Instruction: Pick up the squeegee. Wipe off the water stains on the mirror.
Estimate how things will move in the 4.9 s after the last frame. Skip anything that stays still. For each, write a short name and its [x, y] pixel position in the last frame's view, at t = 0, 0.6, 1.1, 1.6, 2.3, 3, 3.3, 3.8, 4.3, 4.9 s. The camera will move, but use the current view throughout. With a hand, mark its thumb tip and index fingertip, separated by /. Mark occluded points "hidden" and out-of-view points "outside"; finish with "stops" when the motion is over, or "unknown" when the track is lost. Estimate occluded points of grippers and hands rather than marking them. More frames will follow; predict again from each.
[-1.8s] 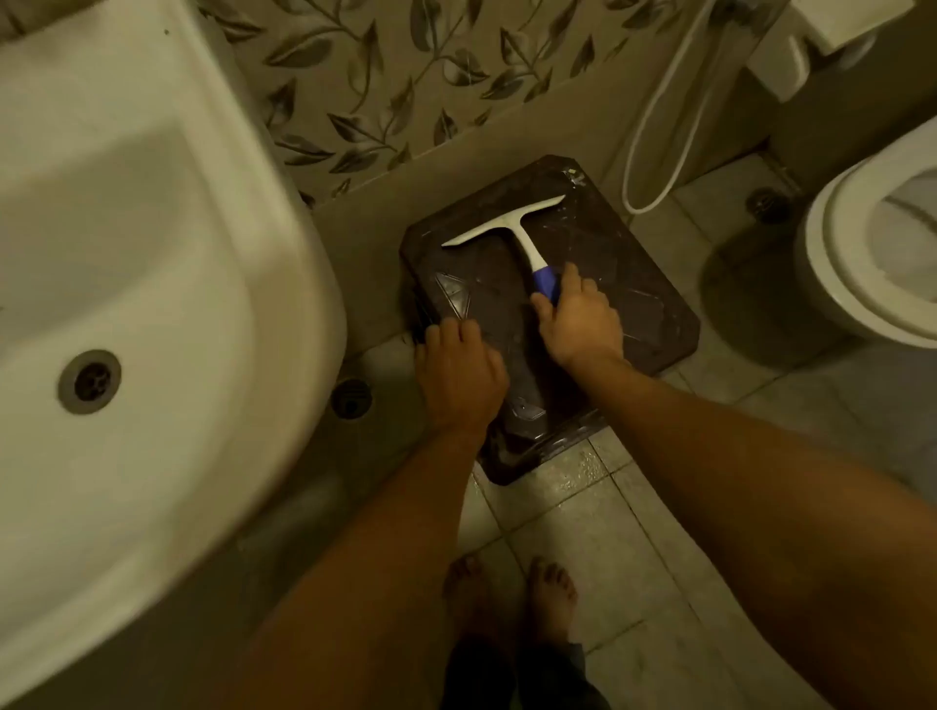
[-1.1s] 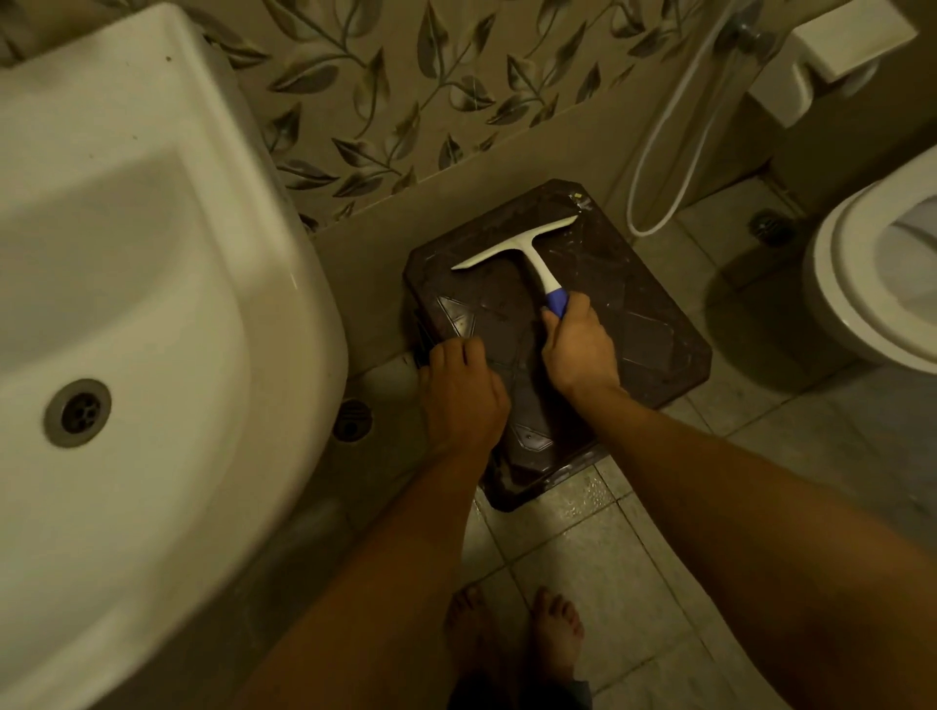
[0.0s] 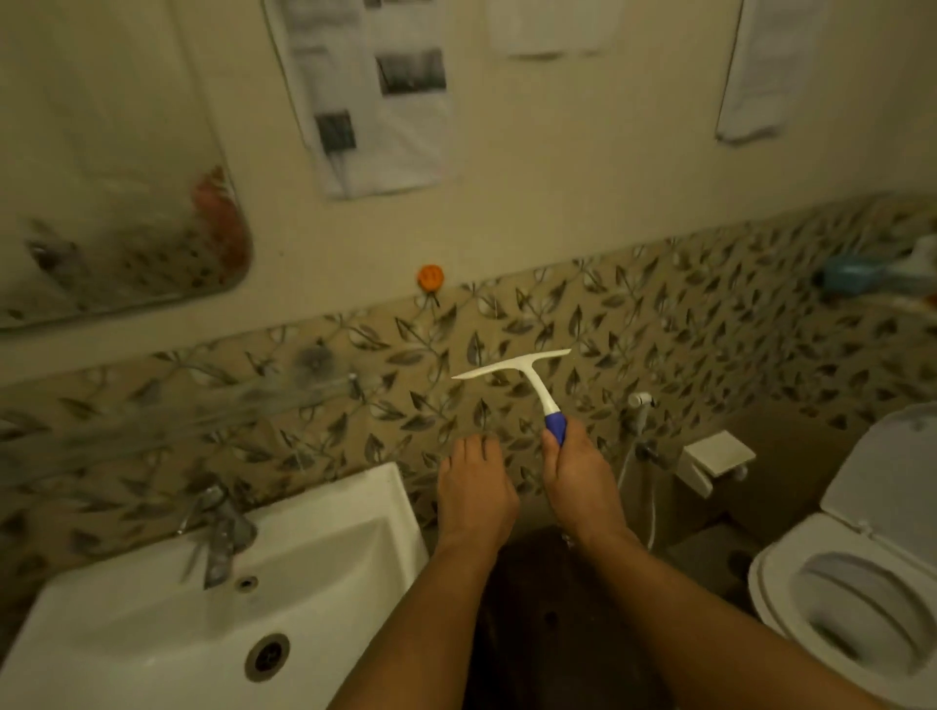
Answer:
white squeegee with blue handle: [543, 394] [470, 195] outside outside outside outside outside outside outside outside
left hand: [499, 477]/[493, 457] [409, 304]/[400, 270] [221, 162]/[191, 108] outside outside outside outside outside outside outside
right hand: [545, 432]/[555, 435] [478, 246]/[493, 255] [328, 32]/[361, 52] outside outside outside outside outside [11, 38]/outside outside

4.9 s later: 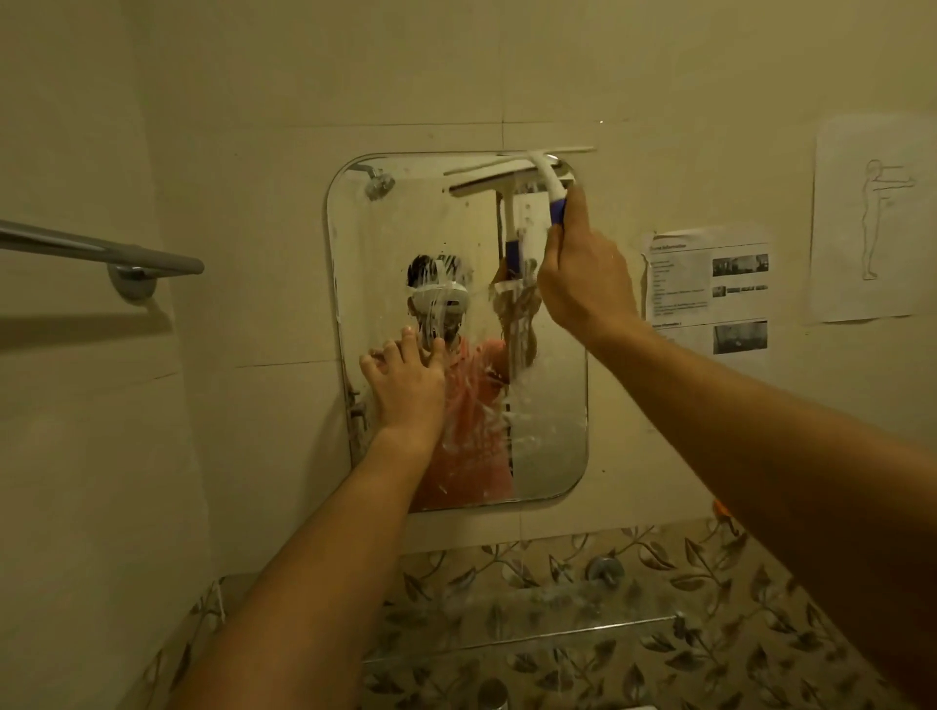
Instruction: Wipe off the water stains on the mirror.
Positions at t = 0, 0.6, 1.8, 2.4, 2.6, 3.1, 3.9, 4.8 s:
white squeegee with blue handle: [555, 186] [543, 201] [551, 312] [453, 173] [471, 176] [462, 235] [452, 258] [447, 227]
left hand: [429, 400]/[434, 333] [431, 402]/[434, 332] [442, 397]/[434, 335] [421, 400]/[421, 346] [433, 394]/[432, 333] [430, 402]/[425, 353] [428, 396]/[426, 352] [431, 397]/[430, 345]
right hand: [551, 227]/[570, 184] [543, 246]/[553, 186] [544, 345]/[561, 300] [454, 227]/[465, 145] [465, 229]/[480, 148] [448, 288]/[471, 214] [445, 302]/[457, 240] [445, 274]/[455, 209]

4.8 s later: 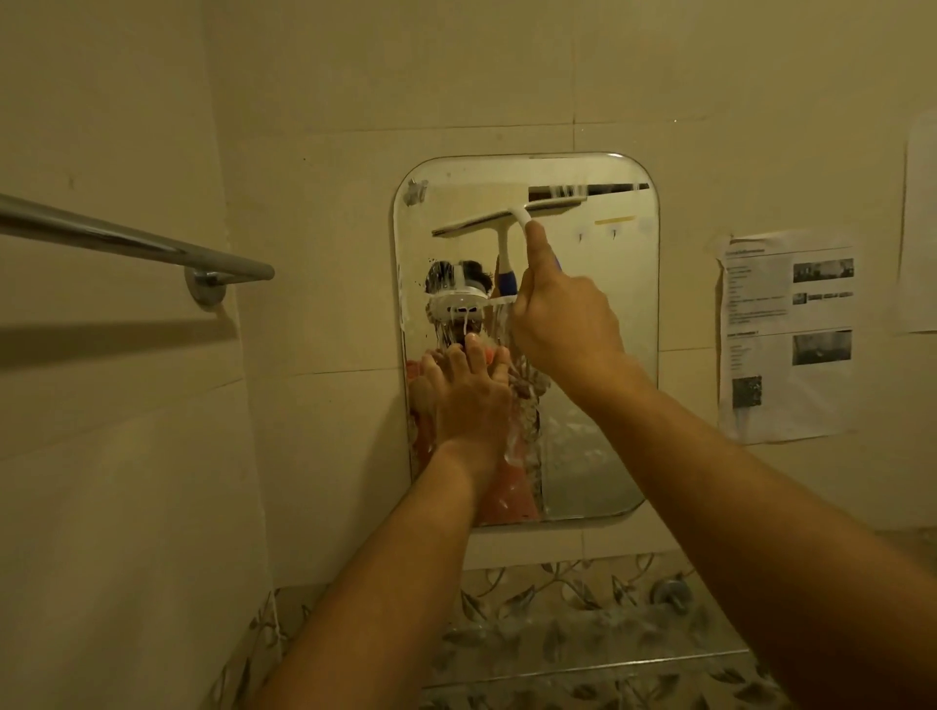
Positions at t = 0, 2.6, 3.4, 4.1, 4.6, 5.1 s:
white squeegee with blue handle: [531, 231] [481, 230] [491, 272] [456, 184] [481, 212] [507, 242]
left hand: [494, 408]/[493, 354] [490, 414]/[467, 378] [503, 387]/[482, 348] [498, 399]/[483, 355] unknown
right hand: [528, 280]/[540, 213] [475, 276]/[489, 205] [480, 334]/[506, 262] [454, 243]/[465, 163] unknown

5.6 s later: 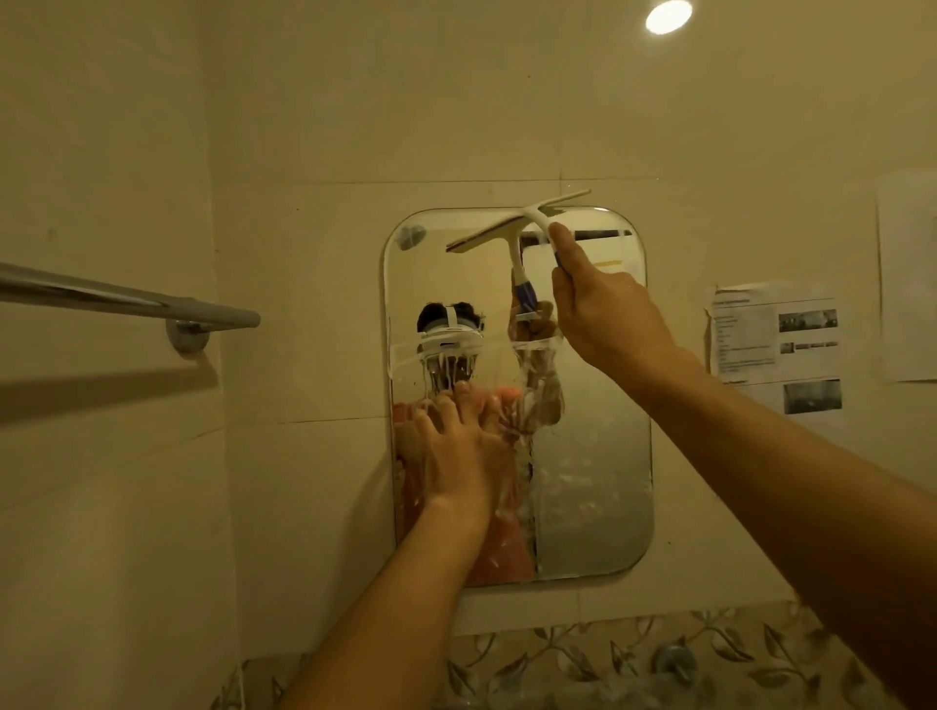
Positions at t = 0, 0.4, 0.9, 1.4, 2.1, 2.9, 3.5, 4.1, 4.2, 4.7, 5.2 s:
white squeegee with blue handle: [549, 231] [589, 270] [605, 337] [590, 241] [627, 351] [650, 305] [650, 406] [609, 310] [592, 270] [558, 309] [552, 384]
left hand: [489, 458]/[486, 386] [491, 475]/[485, 407] [491, 470]/[486, 391] [483, 464]/[488, 399] [502, 458]/[491, 390] [498, 458]/[489, 388] [498, 460]/[490, 389] [488, 466]/[484, 395] [494, 467]/[489, 393] [495, 459]/[485, 391] [492, 459]/[477, 405]
right hand: [560, 268]/[565, 214] [583, 325]/[600, 262] [601, 380]/[615, 322] [601, 274]/[601, 224] [621, 394]/[633, 336] [637, 344]/[659, 294] [636, 456]/[660, 402] [604, 352]/[622, 295] [587, 311]/[607, 254] [548, 373]/[572, 298] [531, 450]/[571, 381]

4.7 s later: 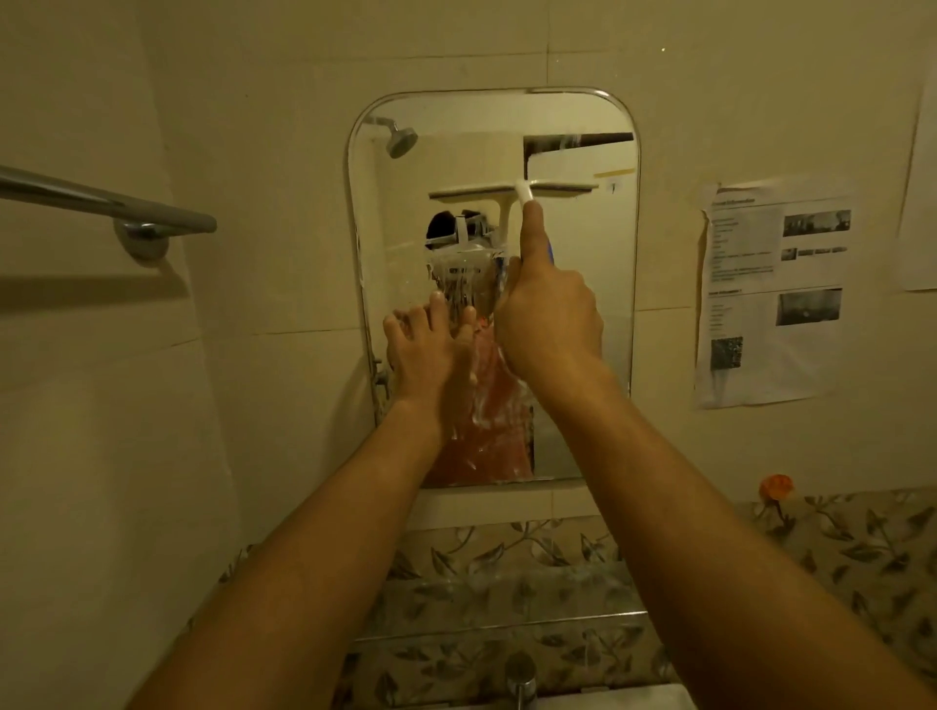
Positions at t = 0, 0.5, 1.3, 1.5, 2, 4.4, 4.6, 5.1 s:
white squeegee with blue handle: [529, 205] [521, 289] [515, 337] [516, 357] [482, 223] [392, 363] [399, 382] [429, 283]
left hand: [472, 370]/[462, 302] [468, 370]/[453, 315] [433, 423]/[419, 360] [435, 421]/[420, 362] [410, 413]/[415, 363] [392, 427]/[391, 421] [340, 366]/[345, 356] [365, 252]/[378, 210]
right hand: [518, 277]/[544, 192] [498, 357]/[541, 285] [497, 397]/[531, 336] [497, 417]/[537, 358] [474, 270]/[500, 200] [381, 438]/[406, 358] [387, 465]/[412, 381] [415, 345]/[442, 267]

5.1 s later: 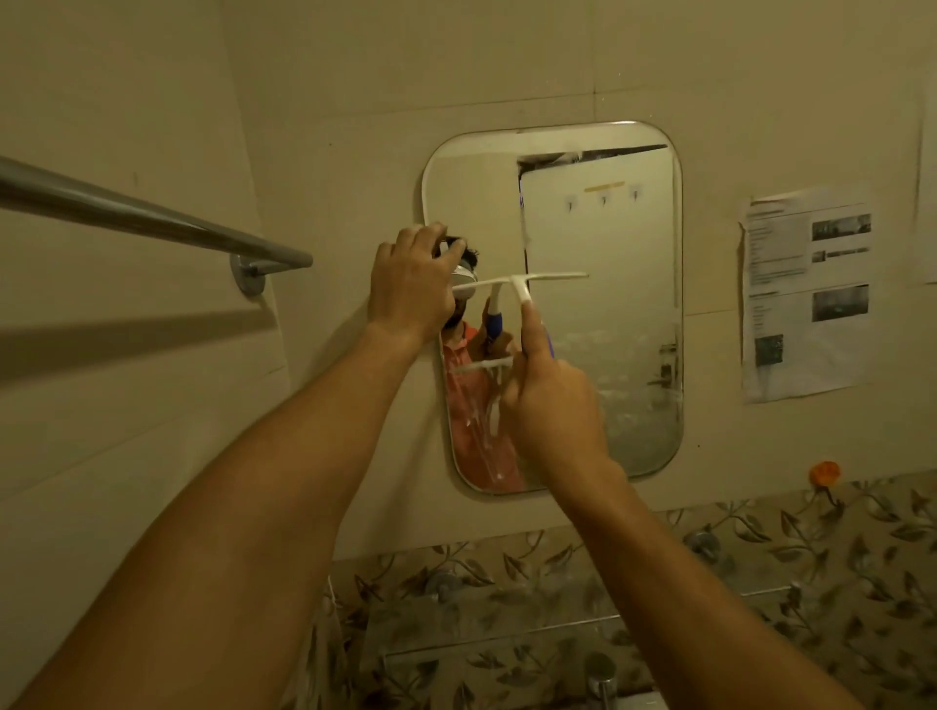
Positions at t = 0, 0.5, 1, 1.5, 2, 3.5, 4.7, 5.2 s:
white squeegee with blue handle: [526, 302] [527, 360] [530, 397] [528, 432] [520, 423] [467, 316] [468, 352] [470, 377]
left hand: [443, 278]/[453, 239] [465, 295]/[452, 249] [463, 296]/[448, 253] [454, 290]/[446, 259] [462, 299]/[449, 265] [459, 279]/[454, 256] [460, 271]/[452, 251] [465, 293]/[451, 260]
right hand: [515, 357]/[538, 286] [505, 421]/[544, 351] [520, 465]/[547, 398] [528, 503]/[546, 430] [513, 487]/[534, 418] [468, 387]/[482, 313] [469, 423]/[485, 347] [474, 456]/[485, 382]

